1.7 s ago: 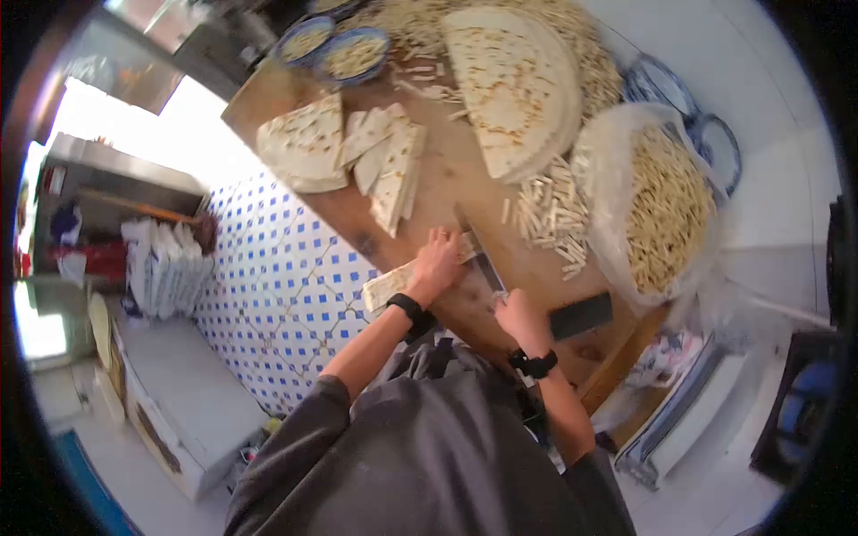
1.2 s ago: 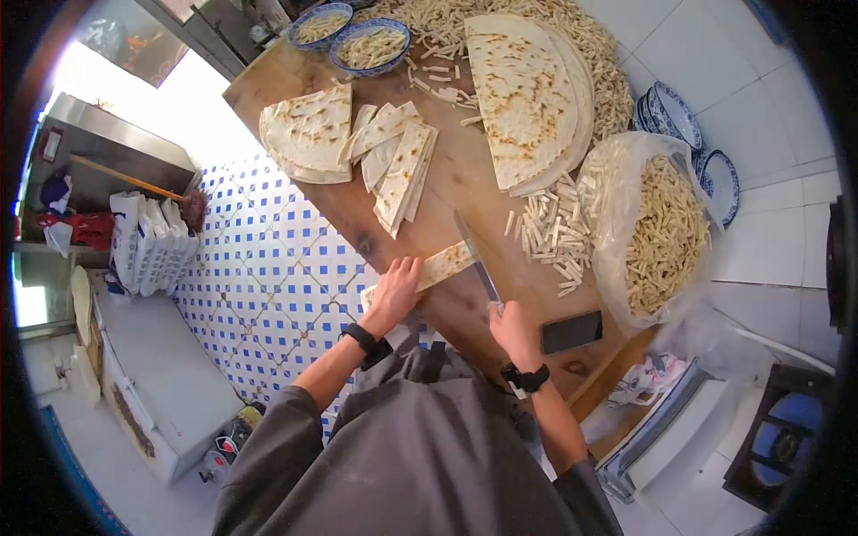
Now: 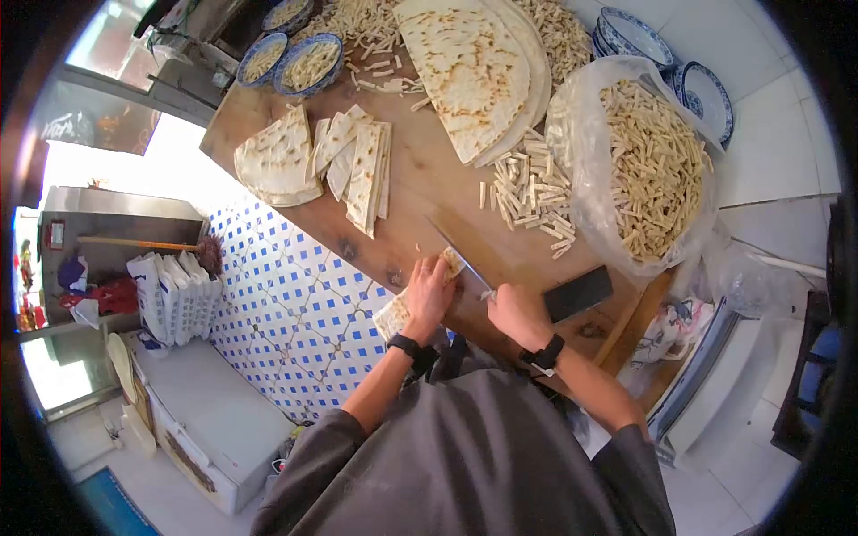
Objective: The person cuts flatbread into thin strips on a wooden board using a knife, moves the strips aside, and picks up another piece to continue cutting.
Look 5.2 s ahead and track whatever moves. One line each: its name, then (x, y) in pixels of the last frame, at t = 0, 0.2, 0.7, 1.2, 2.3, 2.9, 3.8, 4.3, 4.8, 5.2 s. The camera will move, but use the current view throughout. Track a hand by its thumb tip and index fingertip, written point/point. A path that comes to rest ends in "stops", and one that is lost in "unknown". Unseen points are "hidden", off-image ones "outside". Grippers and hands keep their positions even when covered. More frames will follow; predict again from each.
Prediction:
steel cleaver: (464, 263) (464, 264) (469, 272) (468, 275) (472, 270) (448, 255) (469, 279) (475, 280) (454, 261) (460, 259)
left hand: (453, 280)/(446, 263) (455, 264)/(445, 261) (450, 257)/(435, 250) (454, 256)/(435, 251) (443, 254)/(436, 254) stops
right hand: (493, 300)/(505, 306) (491, 299)/(502, 305) (503, 320)/(512, 323) (506, 322)/(514, 321) (506, 309)/(520, 320) (481, 299)/(490, 301) (501, 327)/(511, 333) (509, 324)/(518, 332) (486, 300)/(499, 309) (478, 293)/(491, 302)

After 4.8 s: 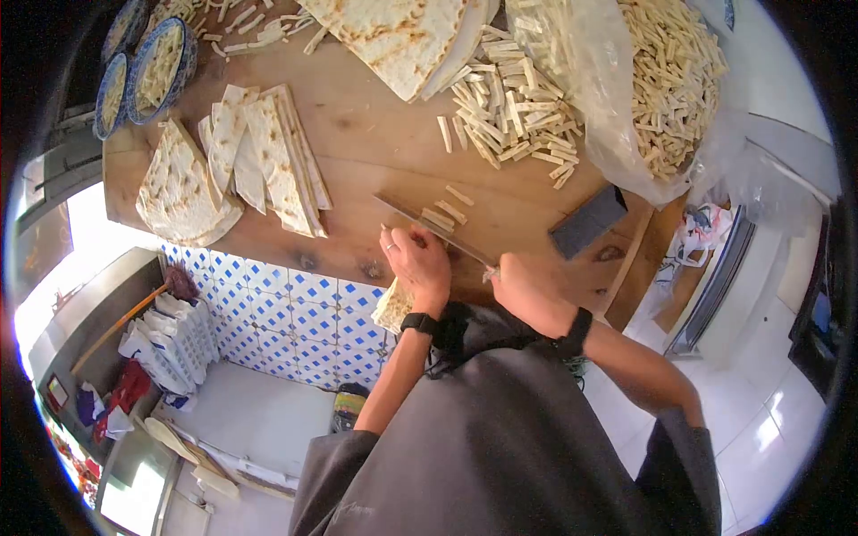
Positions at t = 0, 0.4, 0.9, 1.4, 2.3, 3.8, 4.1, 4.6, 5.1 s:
steel cleaver: (437, 234) (441, 226) (453, 234) (448, 251) (445, 254) (442, 260) (461, 275) (417, 237) (414, 243)
right hand: (492, 276)/(509, 279) (477, 263)/(496, 266) (489, 275)/(513, 281) (485, 289)/(505, 295) (494, 288)/(523, 311) (489, 293)/(517, 312) (500, 307)/(526, 332) (456, 276)/(491, 301) (459, 284)/(487, 298)

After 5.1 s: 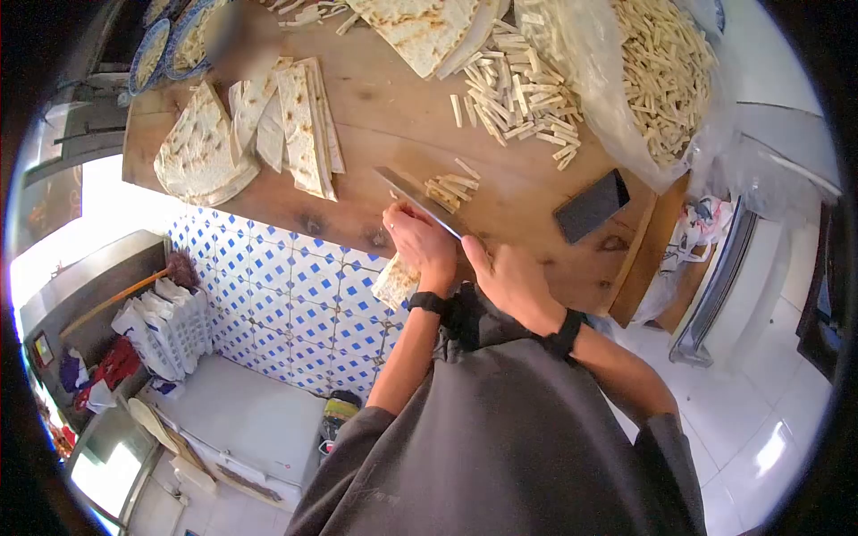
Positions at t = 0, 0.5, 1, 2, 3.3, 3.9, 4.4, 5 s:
steel cleaver: (421, 204) (433, 226) (439, 229) (404, 193) (440, 236) (439, 231) (413, 207) (415, 198)
left hand: (418, 211)/(410, 210) (412, 211)/(407, 207) (423, 214)/(406, 206) (415, 210)/(407, 207) (411, 211)/(407, 216) (410, 211)/(407, 219) (410, 212)/(408, 220) (413, 219)/(410, 228)
right hand: (463, 242)/(491, 270) (478, 265)/(512, 299) (484, 264)/(508, 291) (439, 224)/(477, 257) (486, 273)/(512, 299) (485, 268)/(517, 299) (446, 236)/(485, 272) (454, 223)/(483, 252)

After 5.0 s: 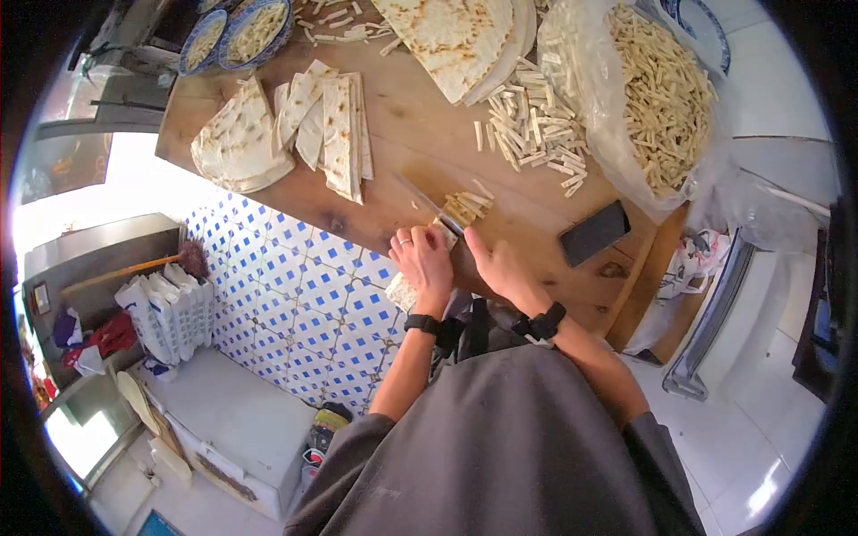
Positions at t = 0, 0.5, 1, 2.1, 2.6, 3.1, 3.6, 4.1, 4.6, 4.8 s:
steel cleaver: (434, 208) (462, 240) (450, 250) (441, 232) (414, 207) (420, 208) (449, 215) (477, 188) (465, 200) (467, 196)
long narrow stack of flatbread: (421, 265) (422, 267) (419, 274) (415, 267) (416, 270) (416, 266) (413, 261) (422, 234) stops
small bunch of cut flatbread strips: (468, 205) (468, 205) (468, 205) (468, 205) (468, 205) (468, 205) (469, 203) (500, 173) stops
left hand: (431, 227)/(427, 236) (430, 229)/(425, 237) (430, 233)/(424, 234) (430, 231)/(424, 233) (432, 230)/(426, 233) (446, 261)/(431, 237) (441, 247)/(422, 229) (456, 215)/(440, 196) (457, 219)/(444, 199) (449, 205)/(437, 194)
right hand: (467, 232)/(490, 265) (488, 267)/(511, 297) (489, 288)/(511, 320) (476, 259)/(508, 299) (450, 235)/(481, 265) (454, 233)/(481, 264) (490, 239)/(522, 265) (507, 218)/(523, 250) (494, 224)/(518, 251) (499, 221)/(525, 252)

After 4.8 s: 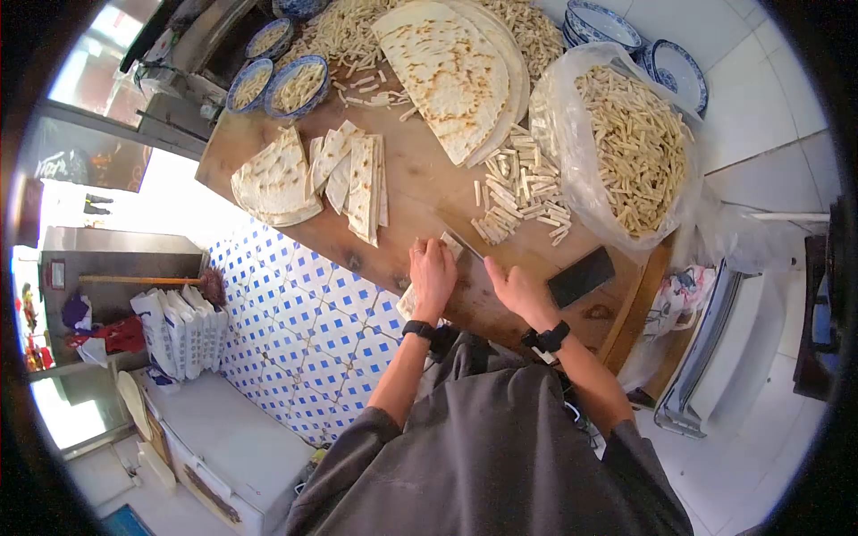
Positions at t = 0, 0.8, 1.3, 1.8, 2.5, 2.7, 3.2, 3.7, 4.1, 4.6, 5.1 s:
steel cleaver: (463, 241) (458, 252) (458, 248) (443, 232) (442, 233) (460, 247) (458, 257) (451, 246) (426, 231) (426, 230) (451, 259)
right hand: (488, 261)/(512, 291) (490, 279)/(516, 306) (489, 267)/(521, 300) (468, 248)/(497, 285) (472, 255)/(494, 284) (486, 273)/(513, 302) (488, 280)/(516, 312) (483, 262)/(515, 300) (456, 252)/(488, 286) (461, 257)/(486, 286) (478, 287)/(508, 317)

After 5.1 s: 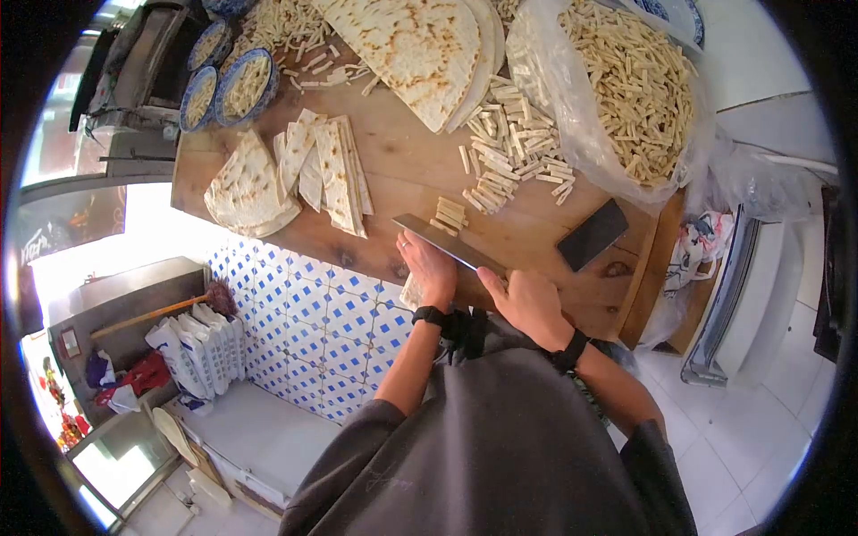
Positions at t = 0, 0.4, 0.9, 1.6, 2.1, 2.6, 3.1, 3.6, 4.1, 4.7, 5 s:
steel cleaver: (446, 244) (444, 240) (433, 228) (413, 220) (446, 248) (445, 244) (438, 234) (413, 227) (440, 254) (439, 252) (440, 242)
left hand: (433, 241)/(418, 231) (433, 238)/(421, 233) (432, 233)/(424, 238) (435, 235)/(424, 238) (430, 242)/(417, 237) (428, 239)/(421, 240) (430, 239)/(423, 242) (432, 241)/(422, 245) (432, 250)/(417, 246) (432, 251)/(422, 248) (432, 245)/(424, 250)
right hand: (481, 273)/(518, 296) (482, 265)/(521, 291) (469, 245)/(511, 276) (452, 241)/(489, 265) (483, 276)/(519, 299) (486, 266)/(525, 295) (462, 242)/(505, 274) (450, 249)/(489, 272) (480, 282)/(517, 306) (478, 277)/(517, 306) (469, 256)/(510, 292)

